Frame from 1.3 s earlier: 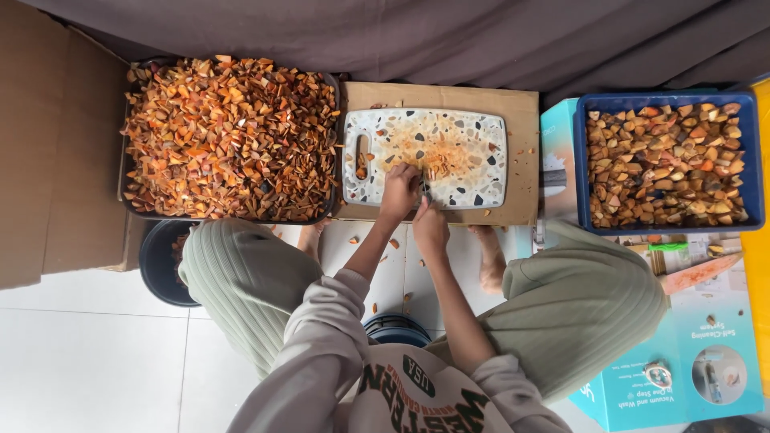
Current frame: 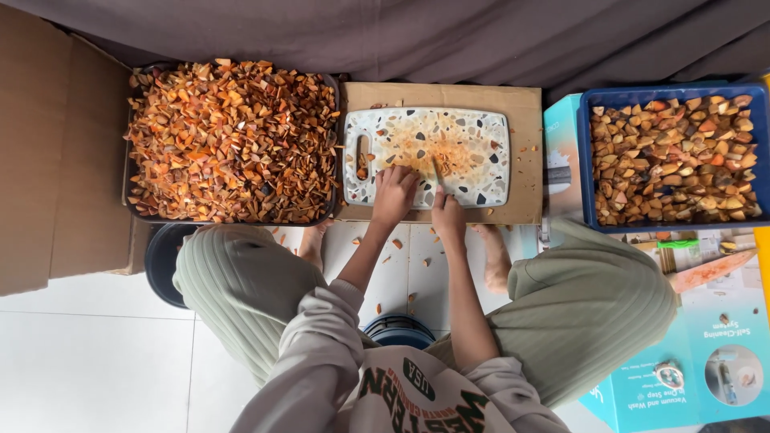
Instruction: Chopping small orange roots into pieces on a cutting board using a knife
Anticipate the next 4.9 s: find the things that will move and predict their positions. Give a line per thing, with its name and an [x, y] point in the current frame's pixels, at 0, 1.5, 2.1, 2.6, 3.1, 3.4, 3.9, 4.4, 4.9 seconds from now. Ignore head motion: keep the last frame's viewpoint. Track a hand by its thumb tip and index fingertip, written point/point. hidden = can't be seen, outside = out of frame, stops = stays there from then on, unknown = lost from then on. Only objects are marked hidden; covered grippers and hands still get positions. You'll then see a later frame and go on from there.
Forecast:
small kitchen knife: [439, 178] [431, 192] [426, 178] [428, 203] [416, 190] [435, 186] [427, 190] [424, 172] [429, 195]
left hand: [417, 182]/[417, 179] [419, 188]/[422, 178] [422, 196]/[422, 183] [417, 196]/[420, 176] [395, 182]/[393, 164] [420, 180]/[420, 169] stops
right hand: [436, 189]/[437, 205] [429, 200]/[429, 215] [420, 192]/[424, 206] [426, 213]/[425, 231] [418, 202]/[420, 212] [433, 194]/[434, 209] [424, 196]/[426, 214] [419, 185]/[425, 199] [425, 207]/[429, 221]

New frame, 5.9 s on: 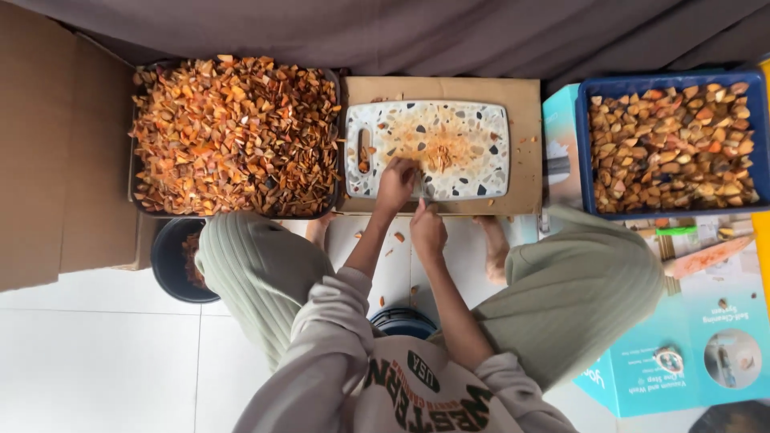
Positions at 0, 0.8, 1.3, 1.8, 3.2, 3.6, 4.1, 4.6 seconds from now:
small kitchen knife: [422, 190] [418, 184] [420, 184] [418, 179] [418, 186] [406, 181] [430, 173] [426, 176]
small orange root piece: [371, 150] [371, 150] [371, 150] [371, 150] [371, 150] [369, 150] [388, 152] [415, 164]
left hand: [415, 173]/[418, 165] [414, 172]/[416, 166] [413, 172]/[414, 167] [411, 172]/[414, 167] [409, 171]/[411, 164] [364, 160]/[363, 140] [384, 162]/[383, 158] [414, 172]/[415, 164]
right hand: [420, 202]/[426, 213] [416, 191]/[419, 205] [417, 191]/[420, 208] [415, 187]/[418, 202] [416, 194]/[420, 210] [405, 191]/[410, 205] [429, 186]/[430, 199] [424, 187]/[425, 202]

